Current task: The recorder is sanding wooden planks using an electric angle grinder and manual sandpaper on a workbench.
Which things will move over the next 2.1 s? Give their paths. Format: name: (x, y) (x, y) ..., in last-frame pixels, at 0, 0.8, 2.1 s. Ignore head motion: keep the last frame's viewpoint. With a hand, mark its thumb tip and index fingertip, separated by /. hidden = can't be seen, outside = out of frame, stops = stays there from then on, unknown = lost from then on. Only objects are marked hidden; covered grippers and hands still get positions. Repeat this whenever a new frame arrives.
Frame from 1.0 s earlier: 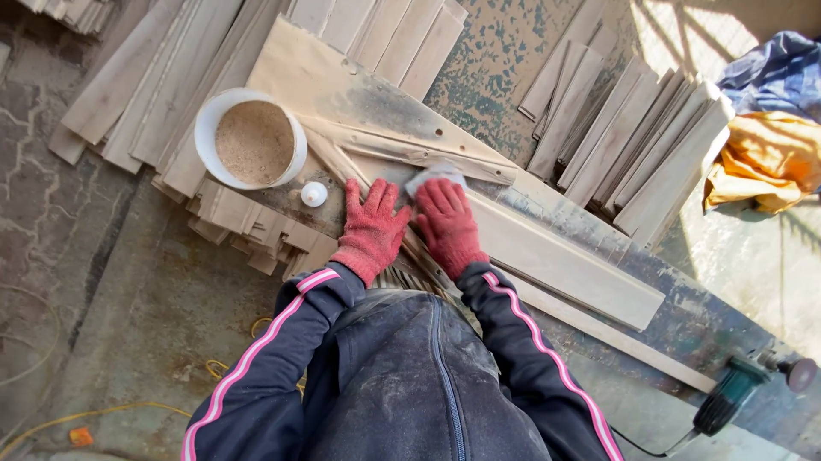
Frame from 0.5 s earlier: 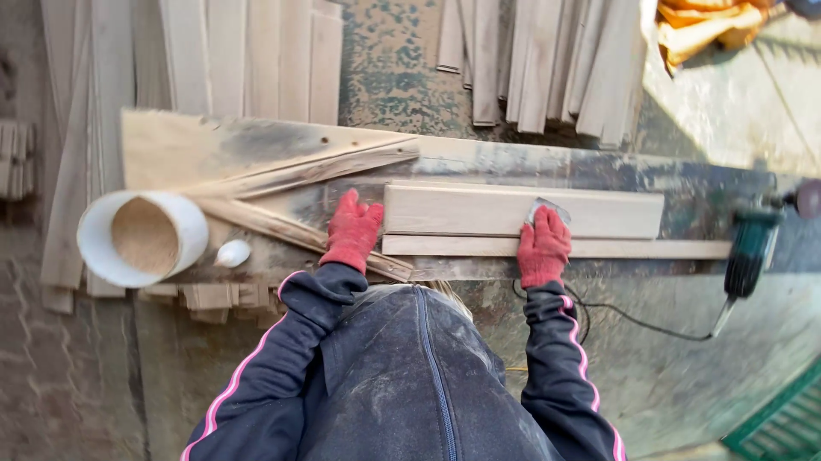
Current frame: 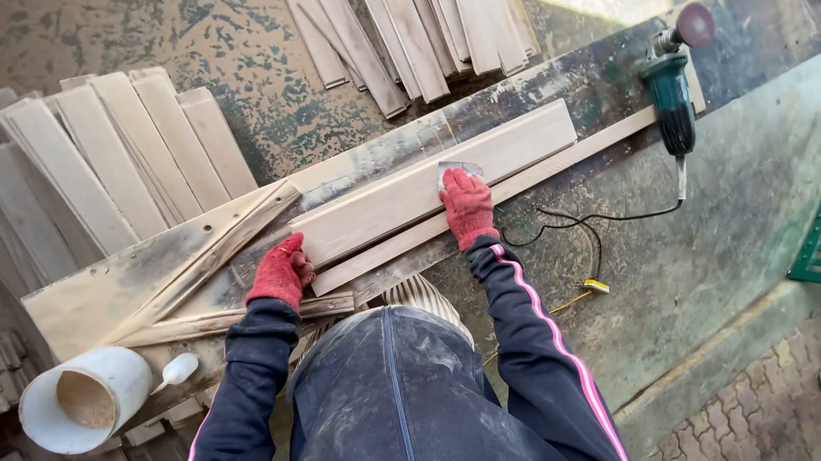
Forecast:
wide pale wooden plank: (434, 182) (458, 188) (368, 237)
small grey sandpaper piece: (459, 174) (320, 241) (182, 321)
left hand: (297, 236)/(291, 248) (296, 210)/(326, 199) (175, 277)/(241, 248)
right hand: (438, 192)/(443, 171) (306, 294)/(320, 246) (180, 403)/(177, 321)

